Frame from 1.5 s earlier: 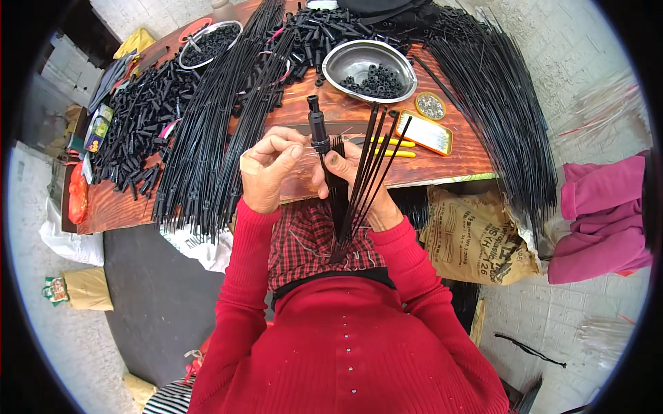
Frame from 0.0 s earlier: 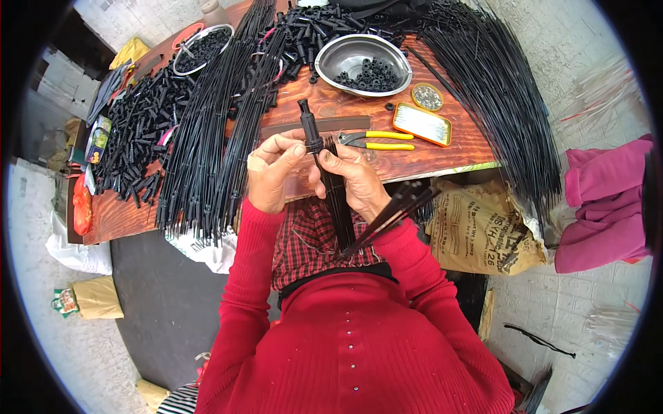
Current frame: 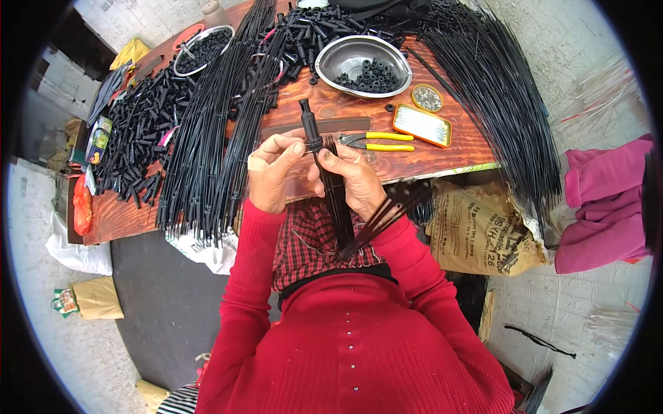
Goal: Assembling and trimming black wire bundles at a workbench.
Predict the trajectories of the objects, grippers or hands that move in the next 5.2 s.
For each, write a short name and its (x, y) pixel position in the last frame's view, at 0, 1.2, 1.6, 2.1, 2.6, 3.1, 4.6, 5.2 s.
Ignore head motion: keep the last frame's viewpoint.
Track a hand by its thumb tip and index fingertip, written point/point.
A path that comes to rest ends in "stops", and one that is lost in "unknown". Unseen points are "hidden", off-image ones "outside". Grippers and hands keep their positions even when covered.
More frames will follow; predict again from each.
black umbrella rib bundle with plastic runner: (331, 181) (292, 151) (294, 157) (295, 174) stops
left hand: (298, 145)/(300, 141) (288, 136)/(284, 120) (287, 137)/(287, 127) (282, 140)/(282, 128) (283, 144)/(282, 133) stops
right hand: (322, 151)/(311, 155) (293, 140)/(298, 119) (291, 146)/(297, 121) (299, 152)/(301, 150) (301, 154)/(299, 155) (302, 153)/(305, 156) (308, 157)/(313, 158) (303, 158)/(310, 160)

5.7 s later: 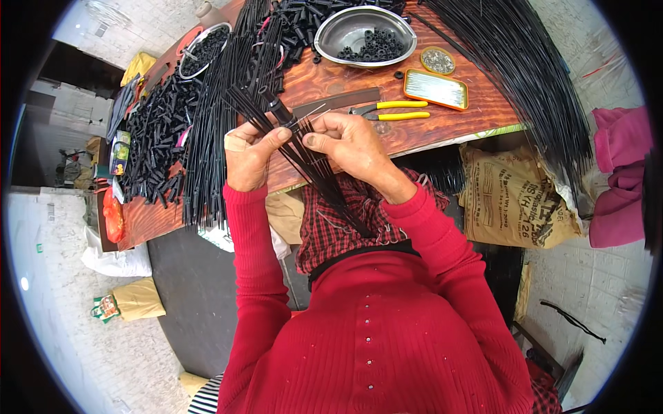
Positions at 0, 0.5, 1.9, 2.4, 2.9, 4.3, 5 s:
left hand: (286, 132)/(284, 115) (284, 139)/(283, 121) (288, 144)/(287, 120) (294, 141)/(293, 118) (295, 141)/(292, 117) (287, 145)/(277, 119) (287, 148)/(281, 120)
right hand: (308, 139)/(308, 137) (306, 145)/(308, 145) (308, 147)/(308, 151) (309, 148)/(315, 148) (310, 148)/(313, 146) (308, 153)/(315, 152) (302, 154)/(312, 154)

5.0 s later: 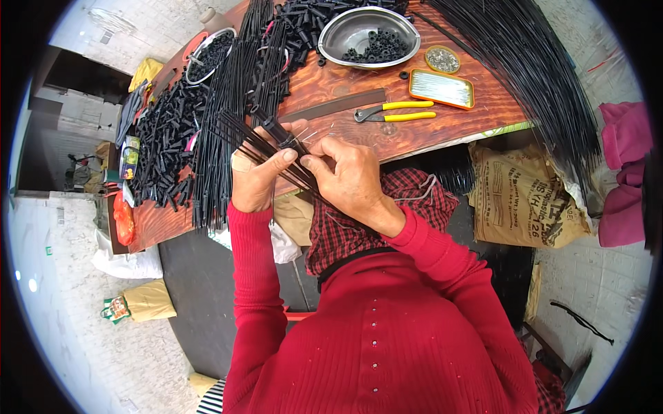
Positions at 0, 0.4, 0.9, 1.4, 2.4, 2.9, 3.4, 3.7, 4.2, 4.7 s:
left hand: (293, 151)/(286, 124) (289, 150)/(284, 124) (292, 151)/(287, 123) (291, 153)/(288, 121) (297, 150)/(294, 124) (306, 159)/(297, 132) (309, 160)/(304, 127) (296, 163)/(294, 132) (288, 166)/(287, 135) (291, 167)/(288, 138)
right hand: (307, 157)/(318, 157) (309, 159)/(320, 156) (308, 157)/(320, 157) (306, 162)/(322, 161) (311, 159)/(318, 154) (311, 164)/(320, 157) (316, 167)/(321, 162) (309, 171)/(313, 161) (306, 169)/(311, 167) (307, 170)/(312, 171)

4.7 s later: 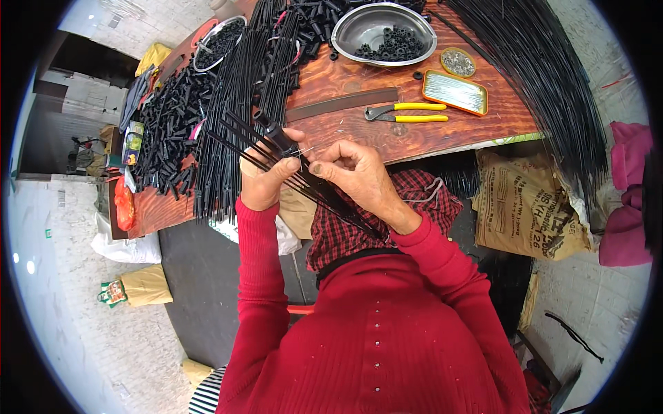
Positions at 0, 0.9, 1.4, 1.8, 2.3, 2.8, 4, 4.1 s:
black umbrella rib bundle with plastic runner: (304, 176) (306, 178) (307, 178) (307, 175) (309, 177) (310, 179) (324, 171) (324, 171)
left hand: (298, 164)/(297, 134) (301, 171)/(301, 137) (308, 168)/(304, 135) (306, 163)/(304, 136) (312, 166)/(310, 140) (315, 180)/(315, 147) (330, 157)/(322, 123) (330, 156)/(323, 122)
right hand: (314, 168)/(320, 169) (314, 163)/(327, 171) (316, 165)/(327, 165) (327, 170)/(323, 159) (332, 156)/(329, 144) (325, 161)/(326, 160) (333, 142)/(347, 156) (333, 142)/(345, 153)

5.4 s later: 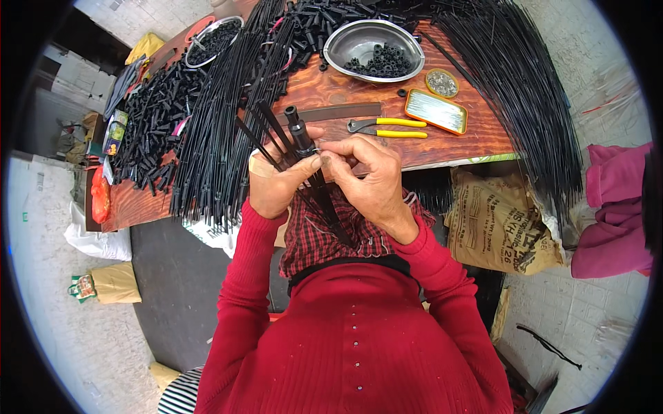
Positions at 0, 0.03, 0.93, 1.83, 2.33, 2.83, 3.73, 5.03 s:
black umbrella rib bundle with plastic runner: (310, 178) (310, 178) (303, 174) (307, 173) (309, 173) (311, 170) (305, 174) (296, 184)
yellow-handled cutting pliers: (385, 127) (385, 127) (384, 126) (377, 161) (381, 147) (381, 150) (369, 169) (361, 194)
left hand: (321, 160)/(314, 133) (322, 160)/(314, 134) (312, 164)/(307, 137) (321, 165)/(317, 133) (324, 162)/(323, 136) (325, 162)/(323, 136) (319, 169)/(321, 146) (311, 184)/(313, 161)
right hand: (330, 159)/(327, 147) (330, 159)/(327, 148) (395, 145)/(395, 128) (377, 175)/(387, 181) (404, 163)/(390, 142) (397, 162)/(401, 148) (365, 185)/(380, 190) (369, 219)/(374, 204)

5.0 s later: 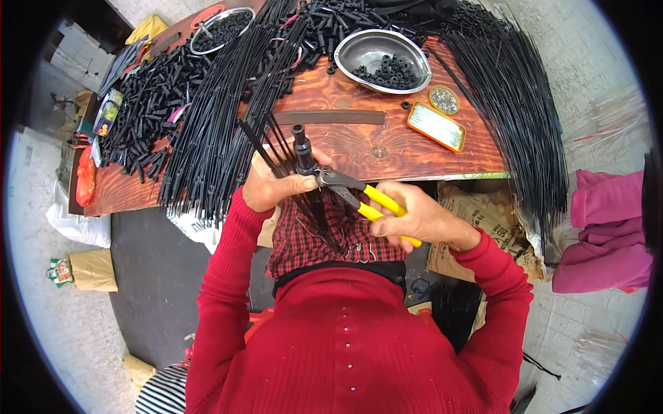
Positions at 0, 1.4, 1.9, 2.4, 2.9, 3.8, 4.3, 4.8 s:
yellow-handled cutting pliers: (368, 201) (377, 181) (371, 182) (377, 184) (375, 188) (357, 188) (364, 188) (387, 188)
left hand: (322, 186)/(323, 163) (321, 179)/(322, 150) (323, 176)/(326, 151) (319, 174)/(325, 146) (322, 179)/(328, 150) (307, 180)/(312, 152) (313, 184)/(321, 154) (303, 168)/(307, 139)
right hand: (375, 225)/(377, 211) (380, 203)/(386, 173) (372, 197)/(379, 198) (386, 198)/(373, 197) (387, 199)/(366, 191) (359, 194)/(348, 199) (364, 195)/(361, 208) (373, 205)/(381, 202)

